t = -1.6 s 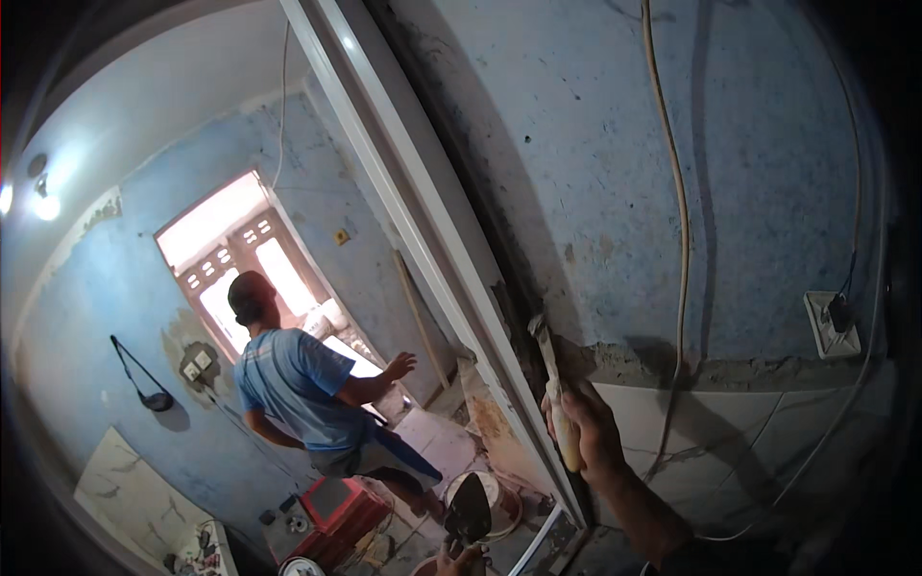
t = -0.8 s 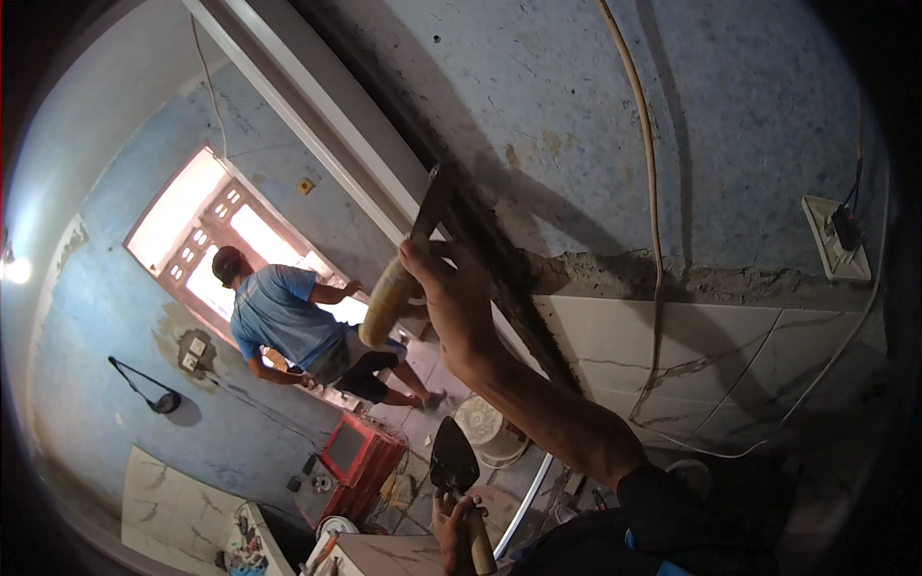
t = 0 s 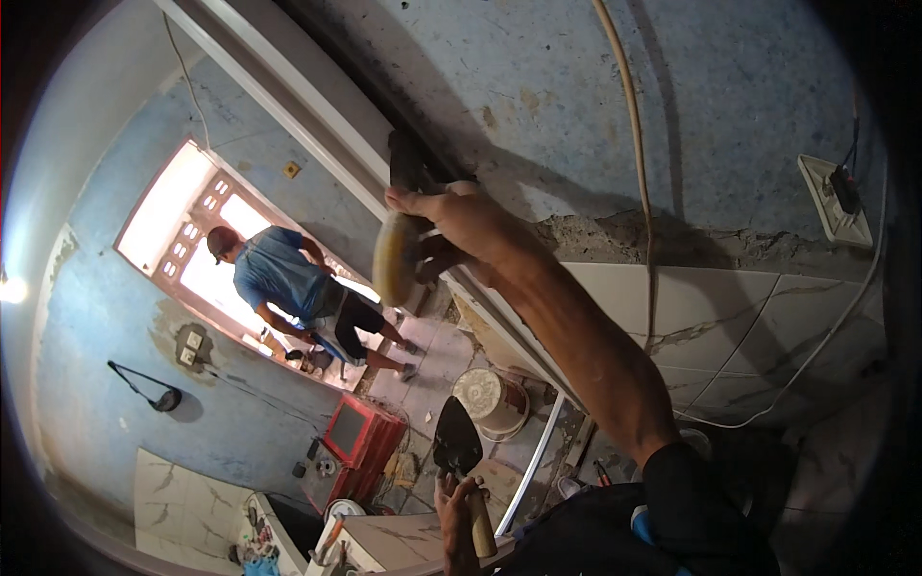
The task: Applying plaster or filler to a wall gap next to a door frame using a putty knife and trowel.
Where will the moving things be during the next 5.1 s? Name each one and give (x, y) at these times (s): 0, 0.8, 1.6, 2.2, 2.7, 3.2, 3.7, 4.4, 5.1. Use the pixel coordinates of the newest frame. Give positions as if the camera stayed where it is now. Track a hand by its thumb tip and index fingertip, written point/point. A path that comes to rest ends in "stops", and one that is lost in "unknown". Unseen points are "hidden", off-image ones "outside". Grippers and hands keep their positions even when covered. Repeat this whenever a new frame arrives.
yellow-handled putty knife: (402, 217) (476, 149) (470, 114) (525, 355) (592, 357) (563, 338) (465, 256) (445, 242) (507, 219)
wooden-handled pointed trowel: (460, 461) (471, 448) (469, 436) (475, 419) (461, 433) (463, 432) (464, 435) (463, 447) (469, 447)
left hand: (471, 480)/(455, 464) (479, 468)/(467, 452) (477, 455)/(466, 438) (459, 452)/(465, 416) (455, 471)/(454, 430) (469, 468)/(458, 427) (467, 461)/(457, 433) (466, 473)/(458, 449) (473, 470)/(464, 445)
right hand: (397, 187)/(401, 211) (475, 160)/(492, 136) (465, 114)/(497, 111) (538, 367)/(514, 352) (605, 373)/(575, 363) (577, 360)/(552, 348) (459, 258)/(460, 232) (436, 234)/(448, 217) (513, 235)/(496, 209)

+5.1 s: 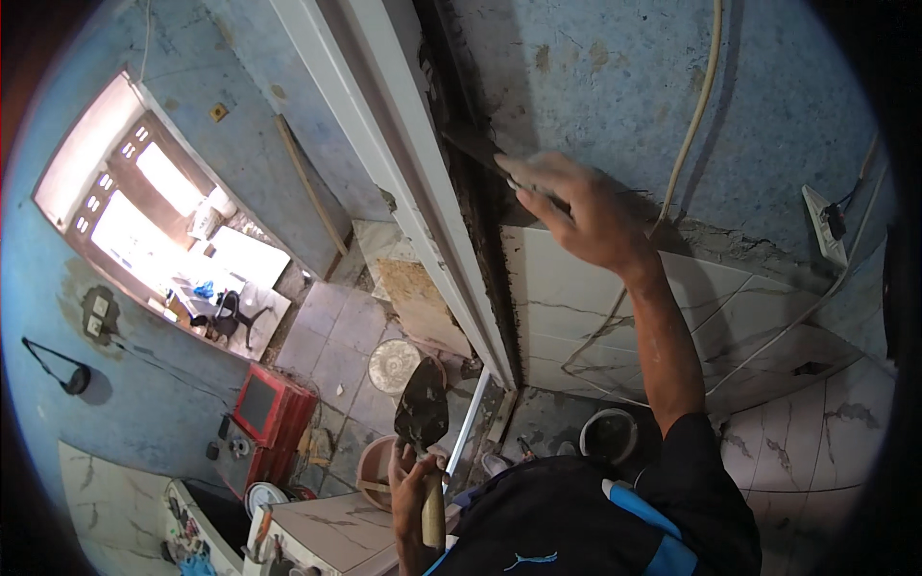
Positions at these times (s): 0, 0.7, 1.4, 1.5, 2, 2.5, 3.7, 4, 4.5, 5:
yellow-handled putty knife: (516, 176) (520, 165) (522, 214) (504, 211) (449, 209) (534, 158) (497, 186) (512, 255) (531, 408) (534, 419)
wooden-handled pointed trowel: (422, 432) (419, 437) (420, 425) (419, 423) (408, 421) (404, 420) (421, 425) (419, 435) (436, 424) (461, 439)
left hand: (431, 459)/(414, 429) (428, 462)/(411, 434) (426, 450)/(413, 422) (426, 449)/(414, 420) (412, 447)/(403, 418) (410, 444)/(399, 419) (429, 451)/(418, 428) (424, 459)/(412, 440) (456, 455)/(427, 421) (483, 471)/(450, 429)
right hand: (523, 194)/(503, 163) (534, 183)/(506, 155) (515, 199)/(517, 177) (496, 191)/(502, 171) (443, 181)/(464, 167) (538, 175)/(529, 139) (505, 206)/(497, 173) (516, 276)/(506, 249) (540, 401)/(527, 392) (532, 411)/(519, 411)

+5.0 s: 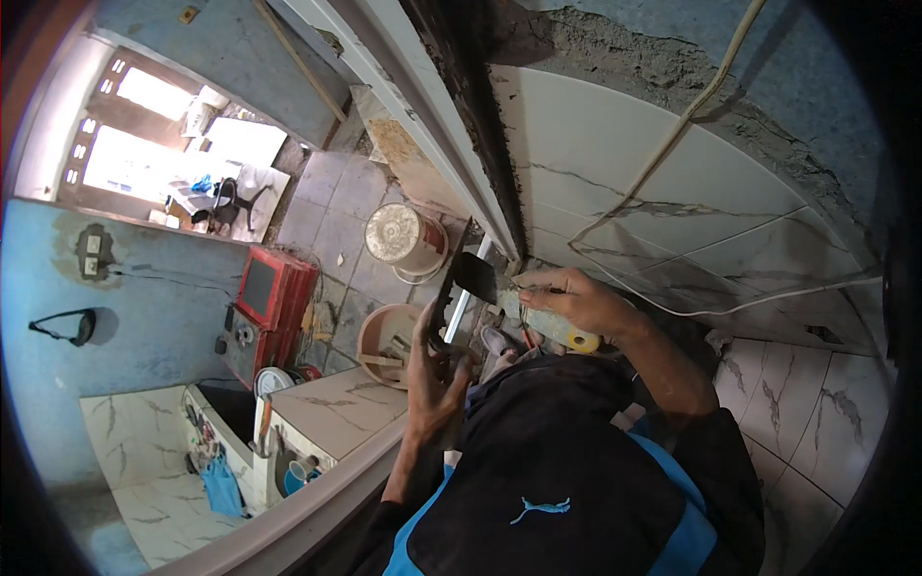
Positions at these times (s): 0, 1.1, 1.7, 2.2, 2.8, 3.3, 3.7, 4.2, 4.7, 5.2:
yellow-handled putty knife: (524, 305) (280, 8) outside outside outside outside outside hidden hidden hidden
wooden-handled pointed trowel: (441, 320) (434, 380) (411, 386) (415, 382) (430, 362) (433, 344) (428, 342) (429, 338) stops
left hand: (464, 360)/(429, 307) (462, 394)/(432, 372) (435, 398)/(412, 380) (444, 395)/(420, 377) (451, 376)/(433, 354) (455, 361)/(435, 334) (446, 360)/(429, 336) (445, 354)/(429, 333) (439, 351)/(422, 325) (436, 353)/(420, 329)
right hand: (522, 296)/(509, 293) outside unknown

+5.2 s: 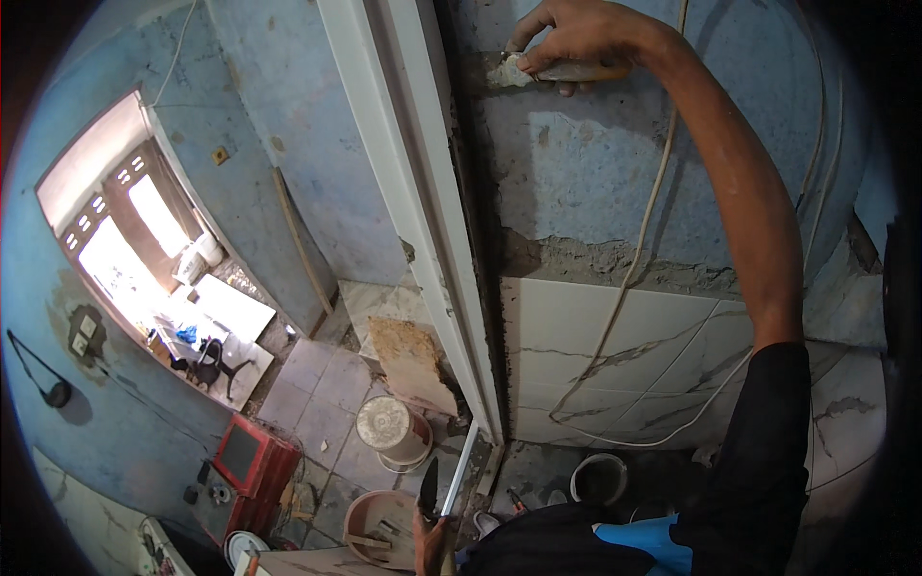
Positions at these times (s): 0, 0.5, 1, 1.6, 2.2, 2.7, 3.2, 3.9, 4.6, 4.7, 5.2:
yellow-handled putty knife: (521, 69) (504, 51) (592, 246) (498, 459) (513, 466) (503, 476) (558, 374) (543, 54) (538, 49) (537, 50) (573, 84)
wooden-handled pointed trowel: (428, 505) (432, 503) (442, 477) (457, 477) (450, 471) (453, 485) (460, 476) (441, 478) (446, 476) (447, 473) (439, 480)
left hand: (443, 519)/(425, 500) (450, 516)/(428, 496) (457, 494)/(434, 468) (476, 486)/(443, 457) (473, 487)/(428, 455) (475, 489)/(434, 450) (480, 491)/(449, 458) (461, 499)/(429, 469) (465, 496)/(435, 467) (465, 495)/(435, 465) (457, 496)/(425, 466)
right hand: (529, 68)/(527, 64) (503, 42)/(505, 40) (616, 274)/(593, 233) (507, 465)/(500, 444) (515, 472)/(514, 457) (509, 483)/(506, 467) (568, 390)/(556, 366) (585, 63)/(523, 65) (570, 59)/(515, 60) (572, 63)/(517, 61) (574, 104)/(560, 64)

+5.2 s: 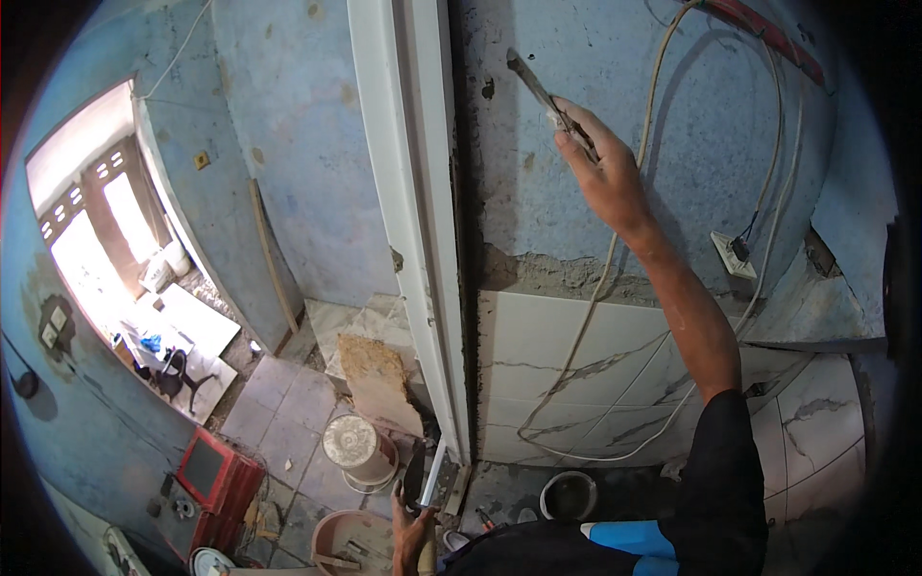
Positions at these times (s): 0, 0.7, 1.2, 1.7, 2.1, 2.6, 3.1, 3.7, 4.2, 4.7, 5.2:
yellow-handled putty knife: (558, 118) (521, 92) (525, 154) (508, 110) (517, 91) (511, 61) (496, 16) outside (510, 62) (510, 140) (507, 68)
right hand: (558, 135)/(549, 100) (530, 98)/(527, 77) (531, 163)/(526, 140) (512, 113)/(519, 96) (522, 90)/(526, 72) (514, 49)/(512, 42) (500, 7)/(498, 1) outside (519, 54)/(525, 71) (517, 151)/(526, 136) (518, 81)/(515, 60)

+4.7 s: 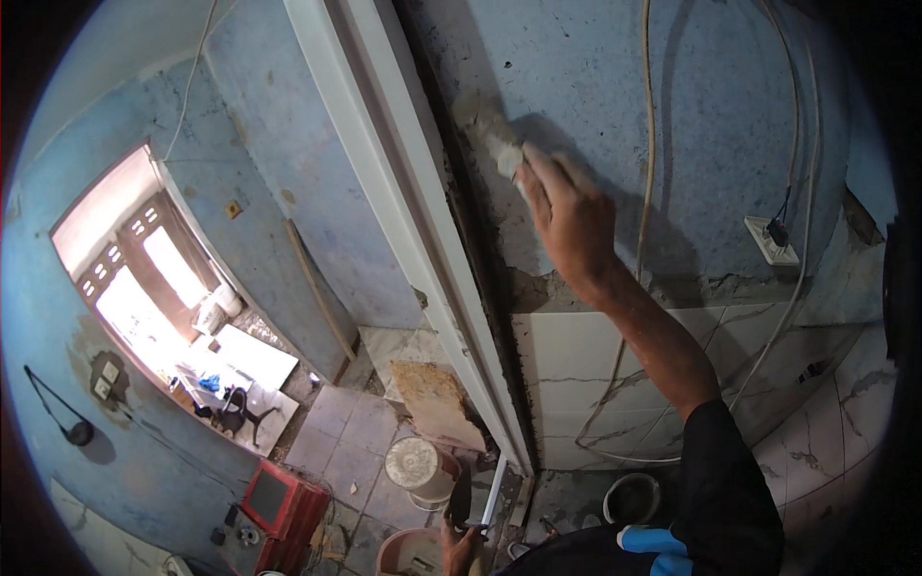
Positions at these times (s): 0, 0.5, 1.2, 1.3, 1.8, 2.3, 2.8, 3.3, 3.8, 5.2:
yellow-handled putty knife: (509, 158) (488, 79) (482, 76) (492, 107) (522, 226) (481, 208) (497, 202) (499, 236) (480, 272) (495, 314)
wooden-handled pointed trowel: (460, 513) (462, 515) (466, 514) (466, 516) (466, 516) (463, 522) (468, 517) (481, 515) (485, 526) (500, 535)
left hand: (481, 526)/(460, 508) (481, 528)/(459, 510) (486, 526)/(462, 508) (486, 527)/(461, 509) (488, 528)/(462, 507) (486, 536)/(458, 516) (489, 532)/(463, 513) (498, 528)/(472, 509) (507, 538)/(477, 521) (524, 546)/(491, 532)
right hand: (518, 170)/(526, 150) (503, 91)/(495, 69) (503, 89)/(492, 72) (515, 119)/(499, 101) (531, 249)/(531, 220) (480, 228)/(487, 198) (503, 222)/(505, 197) (502, 262)/(503, 237) (482, 295)/(484, 270) (504, 334)/(505, 307)

